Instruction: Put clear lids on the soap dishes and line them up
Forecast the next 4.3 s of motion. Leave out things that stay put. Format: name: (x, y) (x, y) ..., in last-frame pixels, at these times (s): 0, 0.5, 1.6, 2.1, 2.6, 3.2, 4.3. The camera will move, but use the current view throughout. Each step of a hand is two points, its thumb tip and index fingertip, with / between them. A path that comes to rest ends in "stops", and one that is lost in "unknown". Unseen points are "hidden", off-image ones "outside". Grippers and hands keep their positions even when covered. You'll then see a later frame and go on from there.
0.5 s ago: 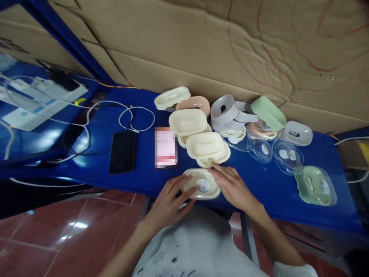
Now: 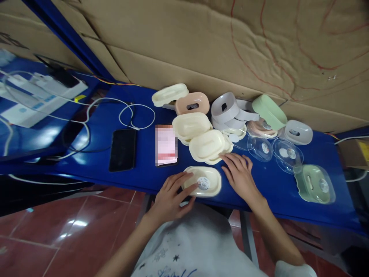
cream soap dish base: (202, 182) (205, 184) (210, 180) (210, 180) (210, 183) (218, 186) (215, 189)
clear lid with sticker: (203, 182) (205, 183) (211, 180) (211, 180) (210, 182) (209, 179) (196, 189)
gray slotted soap dish insert: (224, 108) (224, 108) (224, 108) (224, 108) (224, 108) (224, 108) (230, 159)
cream soap dish base: (223, 151) (239, 167) (245, 169) (244, 168) (245, 169) (253, 170) (253, 170)
left hand: (191, 194)/(198, 184) (200, 196)/(202, 185) (203, 191)/(210, 179) (203, 194)/(209, 179) (203, 199)/(206, 180) (206, 198)/(206, 178) (198, 211)/(189, 190)
right hand: (227, 168)/(220, 157) (242, 179)/(239, 177) (245, 182)/(241, 174) (245, 182)/(241, 174) (255, 182)/(255, 171) (229, 182)/(223, 173) (245, 187)/(240, 179)

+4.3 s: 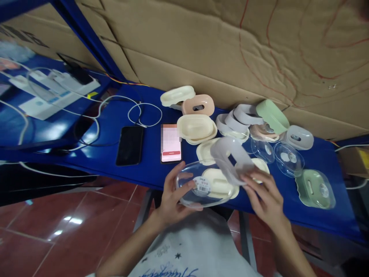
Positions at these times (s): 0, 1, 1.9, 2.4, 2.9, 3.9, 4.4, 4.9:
clear lid with sticker: (201, 185) (221, 184) (220, 181) (219, 181) (217, 179) (216, 181) (224, 189) (255, 178)
gray slotted soap dish insert: (232, 160) (218, 185) (218, 184) (217, 183) (216, 181) (214, 182) (223, 190) (254, 179)
cream soap dish base: (259, 167) (259, 167) (259, 167) (259, 167) (259, 167) (259, 167) (259, 167) (259, 157)
left hand: (201, 207)/(195, 185) (214, 203)/(218, 181) (204, 194)/(216, 180) (203, 193)/(217, 182) (210, 196)/(214, 178) (207, 195)/(212, 178) (210, 205)/(216, 180) (213, 180)/(217, 170)
right hand: (247, 187)/(243, 178) (225, 200)/(215, 195) (224, 197)/(218, 188) (227, 195)/(220, 186) (226, 192)/(236, 172) (223, 193)/(225, 176) (226, 201)/(232, 181) (249, 193)/(260, 181)

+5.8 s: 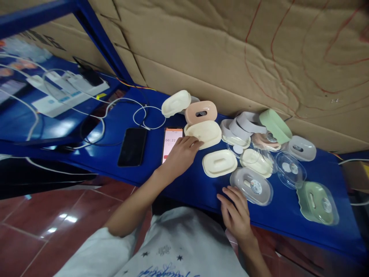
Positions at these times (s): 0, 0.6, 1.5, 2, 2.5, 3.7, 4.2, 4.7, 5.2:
cream soap dish base: (220, 163) (218, 173) (215, 188) (209, 192) hidden (210, 179) (206, 185) (207, 185) (204, 189)
cream soap dish base: (204, 134) (223, 165) (217, 164) (211, 175) (214, 178) (217, 160) (210, 164) stops
clear lid with sticker: (238, 150) (238, 150) (238, 150) (238, 150) (238, 150) (238, 150) (231, 161) (230, 162) (225, 155)
cream soap dish base: (176, 103) (168, 113) stops
left hand: (196, 147)/(204, 144) (202, 178)/(217, 177) (203, 182)/(209, 176) (201, 194)/(205, 187) (202, 192)/(206, 189) (196, 188)/(202, 184) (199, 195)/(202, 192) (200, 196)/(202, 191) (198, 198)/(199, 196)
right hand: (224, 201)/(216, 194) (219, 196)/(222, 187) (218, 205)/(215, 202) (213, 198)/(211, 185) (219, 197)/(213, 188) (226, 171)/(224, 159) (251, 173)/(246, 163) (245, 169)/(244, 157) (264, 151)/(267, 141)

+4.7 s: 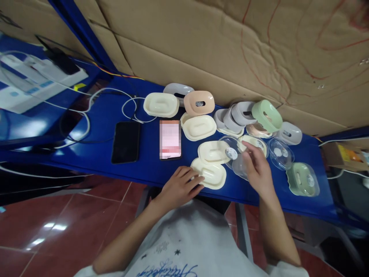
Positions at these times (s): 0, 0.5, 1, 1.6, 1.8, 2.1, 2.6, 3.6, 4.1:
cream soap dish base: (209, 174) (208, 177) (199, 177) hidden hidden hidden hidden hidden hidden
green slotted soap dish insert: (267, 115) (266, 117) (219, 183) (210, 174) (209, 174) (210, 178) (206, 178) (212, 180) (317, 148)
clear lid with sticker: (230, 151) (225, 144) (225, 144) (225, 144) (225, 144) (223, 143) (211, 172) (214, 178) (319, 147)
left hand: (202, 185)/(204, 180) (200, 187)/(202, 185) (199, 187)/(199, 172) (202, 190)/(206, 174) (202, 190)/(206, 176) (202, 191)/(206, 178) (202, 191)/(200, 165) (203, 193)/(206, 168) (202, 184)/(208, 172)
right hand: (244, 156)/(242, 145) (260, 138)/(262, 129) (222, 200)/(217, 189) (210, 193)/(202, 185) (216, 188)/(206, 177) (220, 158)/(224, 138) (210, 189)/(210, 165) (212, 197)/(209, 180) (306, 148)/(330, 144)

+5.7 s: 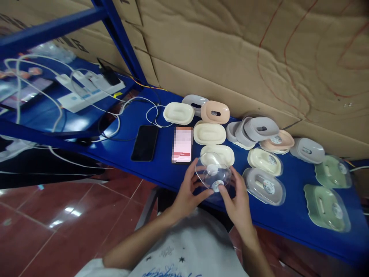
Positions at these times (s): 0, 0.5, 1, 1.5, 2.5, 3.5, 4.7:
cream soap dish base: (217, 155) (217, 155) (217, 155) (217, 155) (217, 155) (215, 152) (212, 168)
clear lid with sticker: (213, 171) (205, 172) (213, 183) (214, 182) hidden (233, 192) (233, 192)
clear lid with sticker: (217, 182) (232, 181) (250, 154) (240, 158) stops
peach slotted soap dish insert: (215, 112) (215, 112) (215, 112) (214, 112) (209, 189) (199, 186) (212, 166)
left hand: (213, 191)/(199, 161) (198, 185)/(192, 171) (202, 198)/(201, 191) (203, 198)/(206, 194) (198, 189)/(210, 180) (189, 198)/(196, 183) (204, 181)/(213, 173)
right hand: (221, 185)/(230, 168) (234, 190)/(240, 176) (260, 151)/(259, 139) (222, 122)/(218, 117) (217, 218)/(218, 180) (217, 164)/(214, 161) (225, 181)/(215, 172)

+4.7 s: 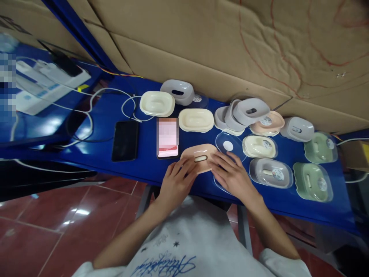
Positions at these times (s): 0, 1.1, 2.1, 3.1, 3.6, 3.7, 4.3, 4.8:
clear lid with sticker: (225, 182) (211, 172) (210, 169) (209, 169) (212, 167) stops
peach slotted soap dish insert: (200, 158) (209, 174) (209, 171) stops
left hand: (193, 173)/(202, 165) (200, 187)/(206, 172) (200, 182)/(204, 164) stops
right hand: (215, 171)/(204, 163) (219, 171)/(218, 154) (210, 185)/(204, 170) (209, 185)/(203, 172) (213, 181)/(206, 167) stops

